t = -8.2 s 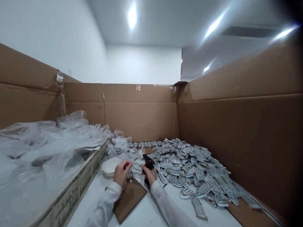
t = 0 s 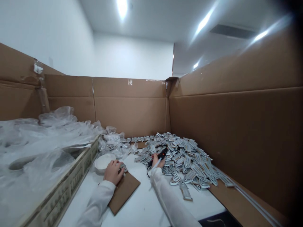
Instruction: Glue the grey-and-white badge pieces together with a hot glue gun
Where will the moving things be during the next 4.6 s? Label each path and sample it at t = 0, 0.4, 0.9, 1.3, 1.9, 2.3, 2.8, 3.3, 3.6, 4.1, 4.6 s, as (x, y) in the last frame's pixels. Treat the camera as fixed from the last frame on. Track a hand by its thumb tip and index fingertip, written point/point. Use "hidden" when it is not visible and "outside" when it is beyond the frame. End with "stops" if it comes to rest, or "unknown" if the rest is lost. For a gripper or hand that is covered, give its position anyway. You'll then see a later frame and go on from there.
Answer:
black hot glue gun: (162, 154) (161, 154) (137, 161) (139, 161) (140, 159) stops
grey-and-white badge piece: (124, 168) (124, 168) (130, 168) (133, 166) (134, 166) (134, 166) (132, 166) (130, 163) stops
left hand: (123, 166)/(123, 163) (126, 171)/(125, 165) (128, 173)/(128, 172) (115, 161)/(117, 159) (113, 163)/(111, 158) (113, 163)/(115, 159) (114, 163)/(114, 160) (129, 168)/(132, 166) (129, 168)/(133, 165) (129, 167)/(132, 164) (130, 166)/(128, 158)
right hand: (154, 151)/(158, 154) (152, 151)/(154, 153) (132, 167)/(134, 166) (135, 167)/(136, 166) (137, 165)/(137, 164) (136, 165)/(137, 164) (134, 165)/(135, 165) (133, 165)/(134, 163) stops

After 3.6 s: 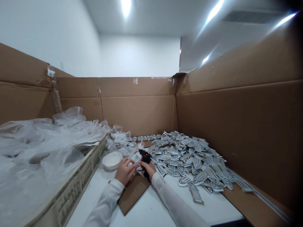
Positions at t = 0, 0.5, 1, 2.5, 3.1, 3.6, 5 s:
grey-and-white badge piece: (136, 160) (136, 160) (136, 161) (129, 162) (129, 162) (129, 161) (128, 164)
left hand: (135, 166)/(139, 163) (136, 166)/(139, 163) (136, 165)/(135, 157) (132, 160)/(128, 159) (132, 160)/(128, 159) (131, 159)/(128, 159) (127, 159)/(123, 155)
right hand: (139, 162)/(141, 160) (139, 162)/(140, 160) (139, 162)/(140, 160) (139, 159)/(142, 168) (139, 159)/(141, 168) (141, 157)/(143, 165) (142, 156)/(141, 165)

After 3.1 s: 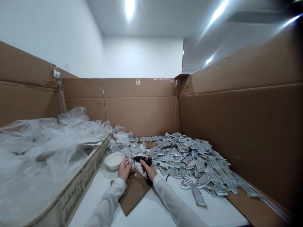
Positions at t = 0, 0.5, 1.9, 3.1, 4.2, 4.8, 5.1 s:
black hot glue gun: (143, 160) (145, 159) (145, 158) hidden (149, 157) (145, 157) (166, 151)
grey-and-white badge piece: (131, 162) (131, 161) (130, 164) (132, 166) (132, 164) (135, 161) (158, 156)
left hand: (134, 160)/(130, 159) (134, 160)/(130, 159) (129, 160)/(125, 156) (131, 161)/(127, 154) stops

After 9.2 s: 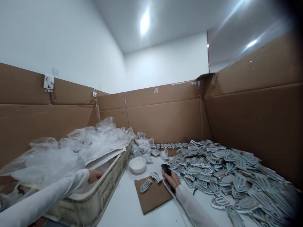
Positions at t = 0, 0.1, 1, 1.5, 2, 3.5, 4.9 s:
grey-and-white badge piece: (156, 177) (156, 177) (156, 177) (156, 176) (163, 167) (160, 166) (159, 163)
left hand: (102, 184)/(105, 185) (102, 179)/(104, 182) (142, 164)/(143, 165) (143, 164)/(143, 162) (143, 164)/(145, 162) (159, 169)/(162, 169) (158, 167)/(154, 162)
right hand: (163, 174)/(164, 176) (163, 174)/(163, 175) (162, 177)/(161, 175) (158, 180)/(160, 177) (164, 168)/(164, 171) unknown

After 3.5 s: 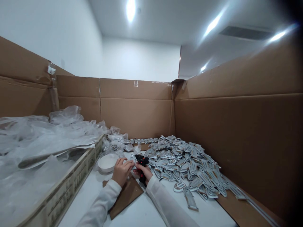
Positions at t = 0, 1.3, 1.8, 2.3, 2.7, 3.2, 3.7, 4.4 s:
grey-and-white badge piece: (133, 161) (132, 159) (126, 160) (126, 161) (126, 161) (126, 161) (126, 161) (127, 165)
left hand: (133, 165)/(135, 164) (131, 163)/(128, 158) (129, 160)/(125, 161) stops

